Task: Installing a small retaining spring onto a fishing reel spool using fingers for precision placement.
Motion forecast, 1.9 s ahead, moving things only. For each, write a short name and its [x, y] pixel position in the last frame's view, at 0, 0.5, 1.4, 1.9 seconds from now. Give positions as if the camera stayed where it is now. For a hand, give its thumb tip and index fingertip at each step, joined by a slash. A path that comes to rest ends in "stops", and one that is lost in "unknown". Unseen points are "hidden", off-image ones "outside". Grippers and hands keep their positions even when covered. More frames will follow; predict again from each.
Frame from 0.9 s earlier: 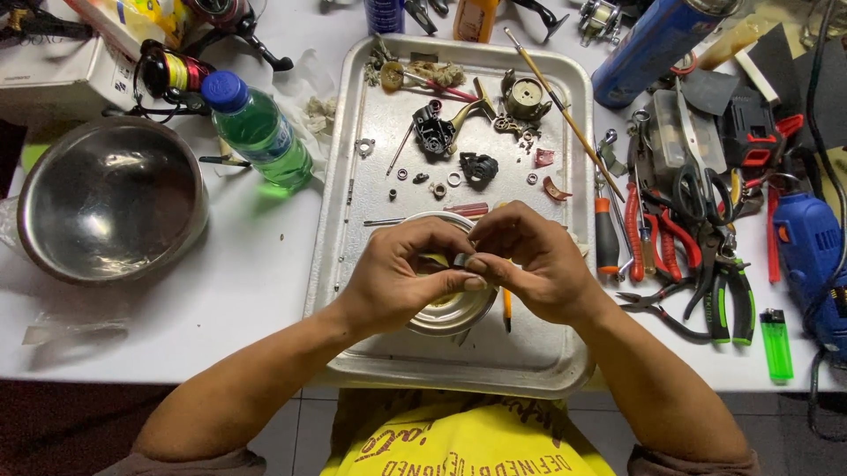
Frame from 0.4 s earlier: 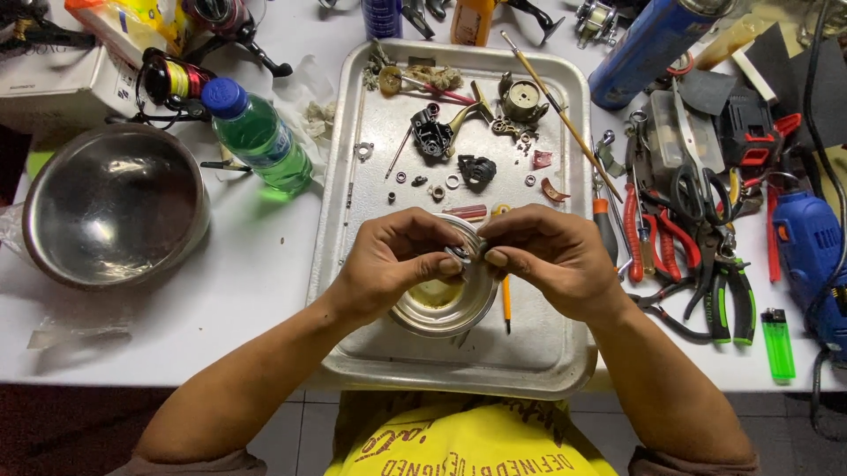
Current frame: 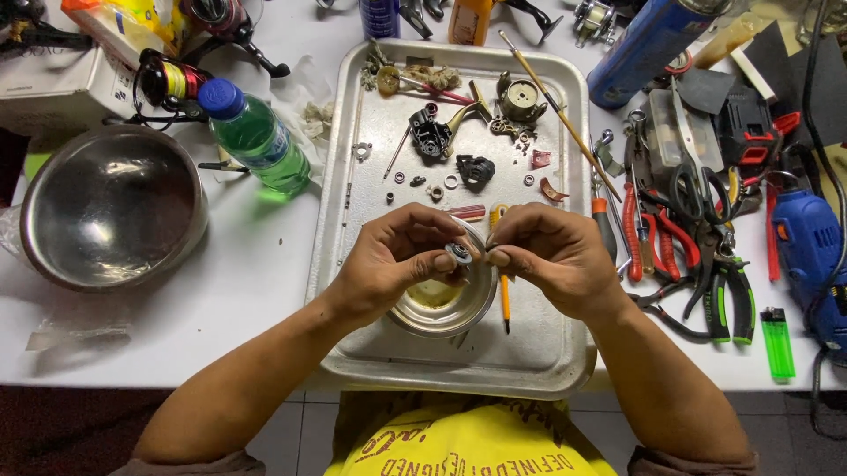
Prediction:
left hand: [454, 257]/[461, 227] [453, 253]/[468, 235] [463, 275]/[466, 248] [469, 278]/[462, 258]
right hand: [494, 253]/[492, 244] [492, 255]/[487, 245] [478, 264]/[471, 257] [472, 265]/[469, 245]

